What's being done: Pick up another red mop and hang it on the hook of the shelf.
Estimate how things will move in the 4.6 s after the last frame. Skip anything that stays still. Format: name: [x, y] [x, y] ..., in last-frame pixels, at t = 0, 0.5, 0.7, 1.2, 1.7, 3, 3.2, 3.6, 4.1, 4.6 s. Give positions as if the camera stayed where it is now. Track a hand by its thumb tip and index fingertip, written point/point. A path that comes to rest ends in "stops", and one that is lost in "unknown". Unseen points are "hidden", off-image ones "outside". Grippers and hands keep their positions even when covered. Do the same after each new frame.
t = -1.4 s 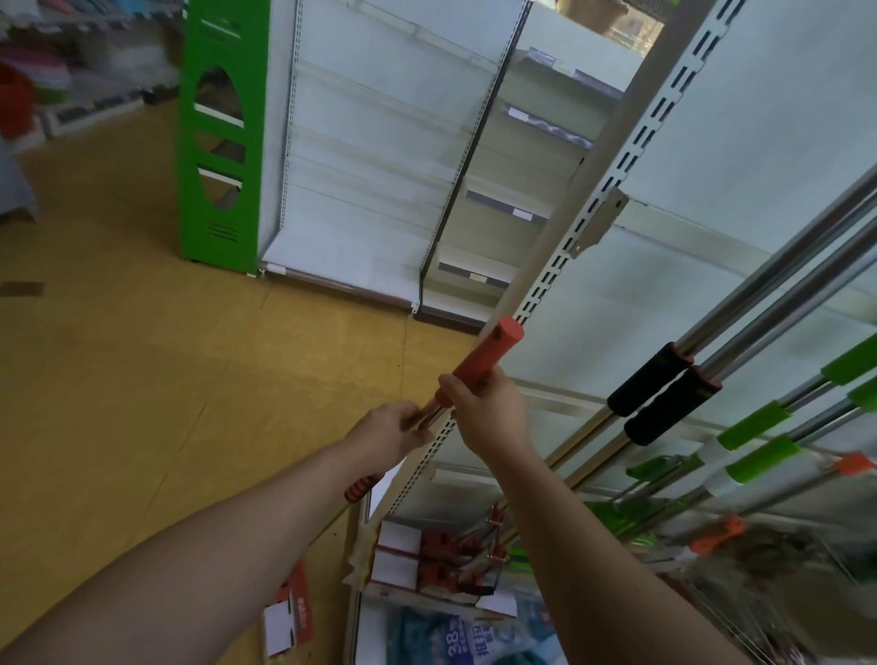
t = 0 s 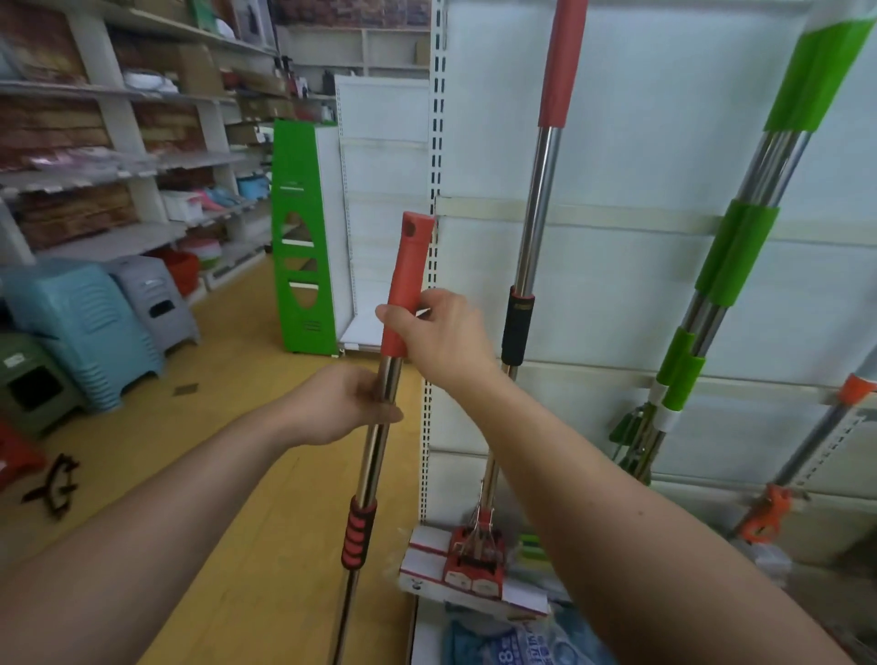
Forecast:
red-handled mop with red and black striped grip: [359, 532] [432, 555] [466, 538] [513, 468] [511, 423] [525, 368] [521, 357] [517, 334] [520, 327] [518, 334]
left hand: [401, 410]/[380, 415] [477, 398]/[441, 402] [511, 378]/[473, 386] [570, 300]/[547, 314] [585, 226]/[548, 262] [582, 191]/[555, 227] [575, 185]/[550, 225] [564, 182]/[544, 213] stops
right hand: [379, 301]/[396, 315] [432, 260]/[458, 263] [464, 235]/[496, 236] [549, 138]/[577, 144] [583, 59]/[589, 65] [583, 44]/[567, 66] [572, 50]/[559, 76] [563, 57]/[566, 71] [565, 58]/[579, 85] [554, 103]/[569, 119]

